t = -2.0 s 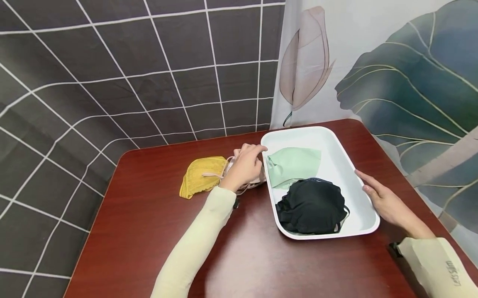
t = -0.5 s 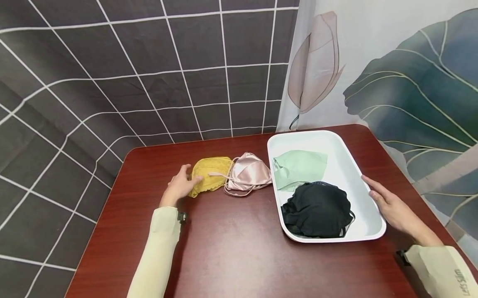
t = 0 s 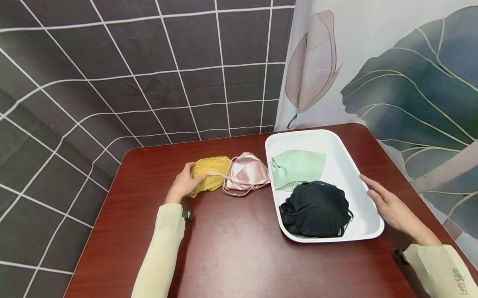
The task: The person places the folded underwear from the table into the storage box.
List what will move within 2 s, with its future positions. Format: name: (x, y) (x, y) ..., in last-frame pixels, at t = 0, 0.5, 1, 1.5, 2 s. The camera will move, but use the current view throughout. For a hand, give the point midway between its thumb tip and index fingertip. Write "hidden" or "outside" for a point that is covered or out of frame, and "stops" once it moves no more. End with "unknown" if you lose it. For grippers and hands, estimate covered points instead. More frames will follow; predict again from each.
yellow lace bra: (209, 174) (211, 172) (206, 169) (197, 166) hidden
left hand: (202, 169) (202, 167) (195, 163) (187, 159) unknown

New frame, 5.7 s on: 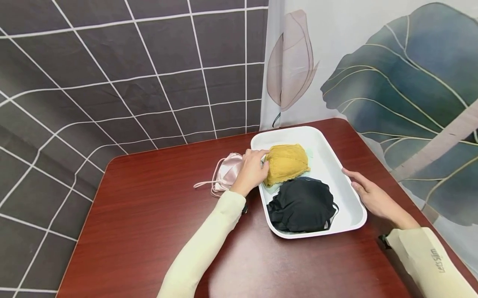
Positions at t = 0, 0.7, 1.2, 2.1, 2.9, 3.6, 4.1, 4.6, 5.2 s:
pink satin bra: (232, 172) (232, 172) (232, 172) (232, 172) (235, 172) (236, 169) (230, 163) (228, 156) (240, 140)
left hand: (272, 157) (251, 160) (234, 167) (222, 174) (234, 168) (233, 165) (227, 160) (225, 152) (234, 139)

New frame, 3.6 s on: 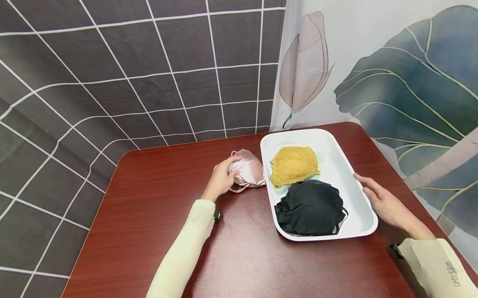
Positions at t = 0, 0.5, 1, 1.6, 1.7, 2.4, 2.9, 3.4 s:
pink satin bra: (247, 169) (242, 162) (242, 155) (256, 139) (260, 137) (299, 122) (325, 125) hidden
left hand: (243, 164) (237, 159) (235, 152) (246, 139) (249, 136) (284, 121) (312, 124) unknown

